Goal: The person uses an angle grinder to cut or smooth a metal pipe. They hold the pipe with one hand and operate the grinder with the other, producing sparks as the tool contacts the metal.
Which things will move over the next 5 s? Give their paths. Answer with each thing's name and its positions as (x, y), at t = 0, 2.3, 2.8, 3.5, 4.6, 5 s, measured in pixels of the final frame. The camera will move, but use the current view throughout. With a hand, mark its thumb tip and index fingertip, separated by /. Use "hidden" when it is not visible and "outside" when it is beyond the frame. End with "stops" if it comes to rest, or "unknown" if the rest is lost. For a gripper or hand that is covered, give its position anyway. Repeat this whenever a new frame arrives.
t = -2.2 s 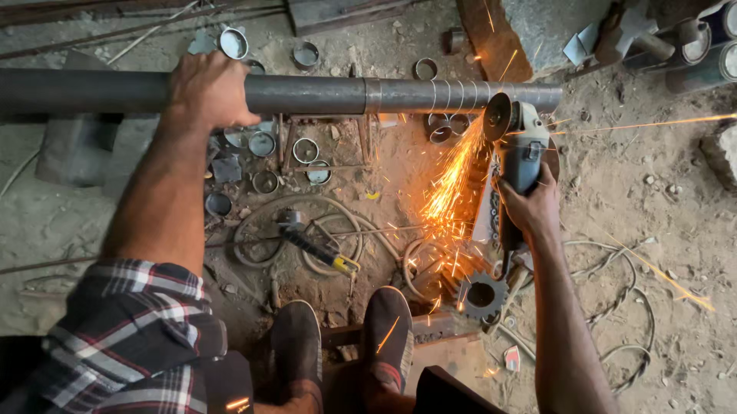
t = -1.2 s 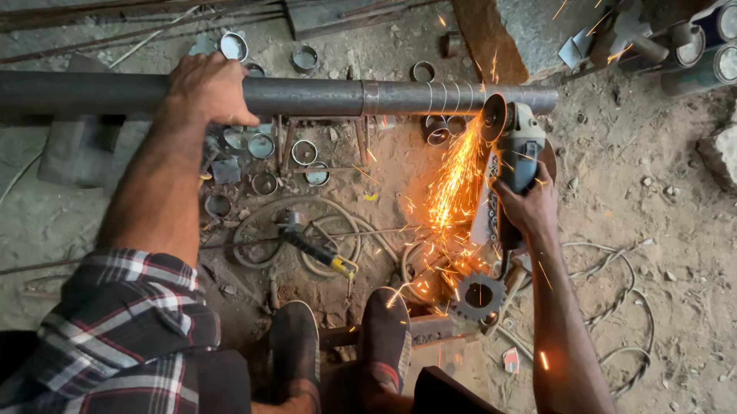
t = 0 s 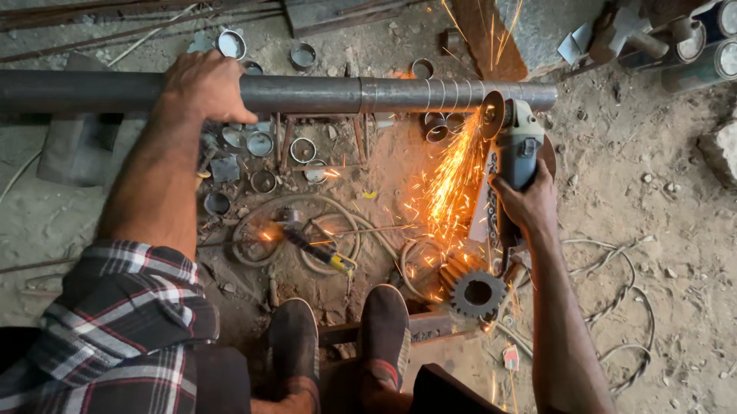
long grey metal pipe: (279, 93) (316, 96) (279, 97) stops
left hand: (249, 126)/(233, 86) (260, 135)/(242, 85) (241, 132)/(220, 94) (244, 124)/(233, 84) (246, 126)/(234, 85) (250, 132)/(248, 78)

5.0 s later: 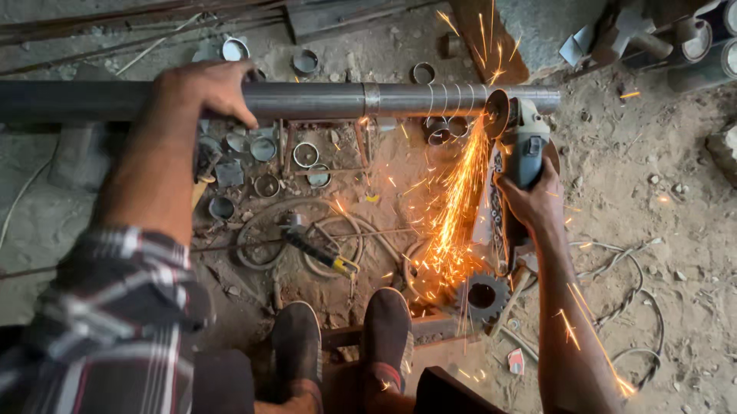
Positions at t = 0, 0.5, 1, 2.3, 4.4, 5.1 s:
angle grinder: (522, 158) (521, 157) (521, 159) (520, 161) (547, 190) (531, 182)
left hand: (257, 134)/(254, 81) (255, 131)/(236, 96) (253, 132)/(229, 97) (254, 129)/(243, 87) unknown
right hand: (499, 179)/(533, 159) (500, 181)/(530, 159) (497, 182)/(536, 161) (497, 183)/(524, 166) (525, 222)/(566, 200) (506, 200)/(530, 189)

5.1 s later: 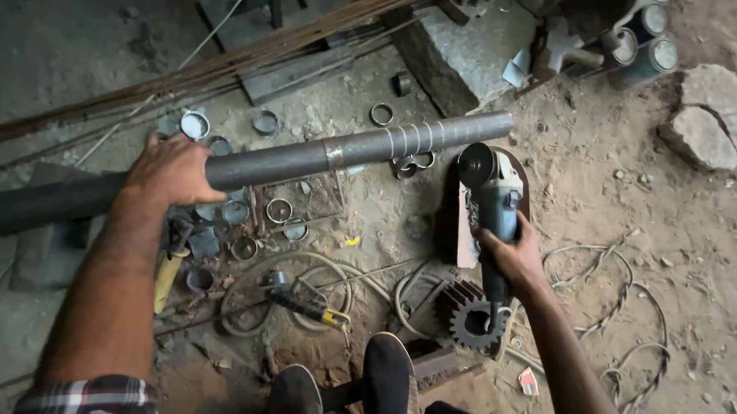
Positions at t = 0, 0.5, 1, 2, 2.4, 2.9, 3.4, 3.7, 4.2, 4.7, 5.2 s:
angle grinder: (496, 208) (489, 188) stops
right hand: (475, 231)/(497, 214) (470, 212)/(499, 192) (468, 208)/(517, 182) (466, 212)/(513, 187) (467, 209)/(500, 186) (469, 208)/(501, 182) (469, 207)/(498, 183) (469, 207)/(493, 183) (471, 207)/(499, 183) (473, 209)/(494, 186) (471, 209)/(491, 184)

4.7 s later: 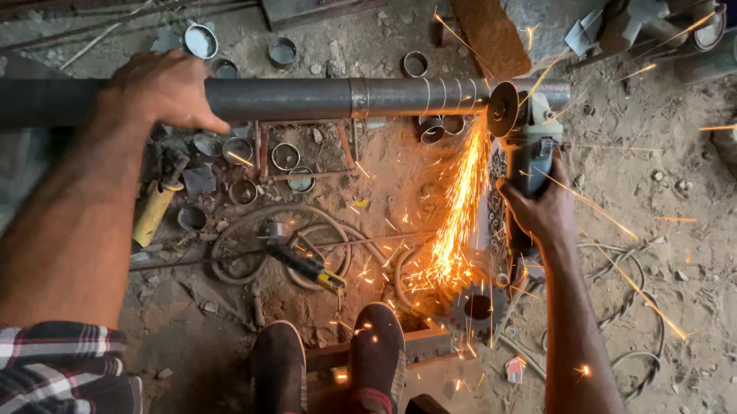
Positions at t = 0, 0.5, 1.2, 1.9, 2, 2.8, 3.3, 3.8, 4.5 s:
left hand: (220, 138)/(198, 90) (223, 137)/(197, 87) (225, 135)/(205, 86) (228, 132)/(203, 83) (227, 133)/(203, 85) (228, 130)/(209, 73) (227, 129)/(205, 81) (234, 124)/(213, 77) (218, 138)/(206, 96)
right hand: (503, 186)/(531, 164) (501, 186)/(528, 162) (501, 187)/(534, 166) (504, 187)/(533, 166) (503, 186)/(532, 165) (502, 184)/(532, 162) (502, 187)/(533, 166) (506, 192)/(560, 140) (505, 185)/(553, 144)

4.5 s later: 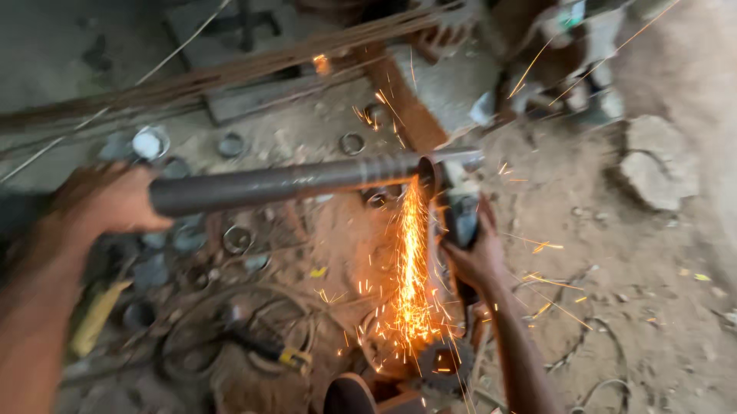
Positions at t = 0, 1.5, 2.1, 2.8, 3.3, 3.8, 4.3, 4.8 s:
angle grinder: (459, 215) (459, 214) (459, 214) (461, 216) (460, 219) (489, 297) (485, 307) (475, 304)
left hand: (163, 232)/(152, 193) (168, 204)/(147, 180) (150, 237)/(132, 196) (161, 221)/(135, 182) (162, 207)/(131, 188) (159, 214)/(133, 188) (159, 215)/(135, 180) (162, 212)/(136, 182)
right hand: (441, 241)/(473, 201) (441, 240)/(466, 217) (442, 239)/(468, 203) (442, 244)/(466, 219) (442, 243)/(464, 222) (469, 309)/(485, 292) (465, 317)/(474, 299) (459, 318)/(466, 297)

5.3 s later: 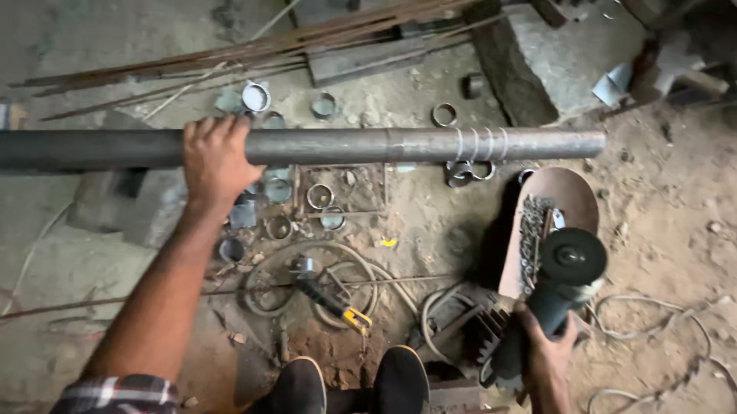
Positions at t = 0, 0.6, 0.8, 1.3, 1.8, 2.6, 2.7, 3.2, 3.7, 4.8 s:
angle grinder: (549, 305) (548, 236) (544, 219) (542, 216) (543, 214) (542, 215) (542, 214) (543, 214) stops
left hand: (262, 156)/(246, 124) (257, 179)/(255, 141) (257, 182)/(260, 143) (259, 182)/(258, 143) (260, 183)/(259, 144) (259, 182)/(258, 145) (259, 181)/(259, 144) (261, 181)/(261, 146) (262, 180)/(258, 146) (266, 182)/(258, 140)
right hand: (525, 309)/(552, 302) (516, 251)/(554, 235) (515, 233)/(550, 218) (512, 232)/(567, 215) (514, 230)/(571, 212) (514, 231)/(562, 213) (514, 232)/(559, 215) (516, 230)/(569, 212) (515, 231)/(567, 212) (519, 228)/(547, 216)

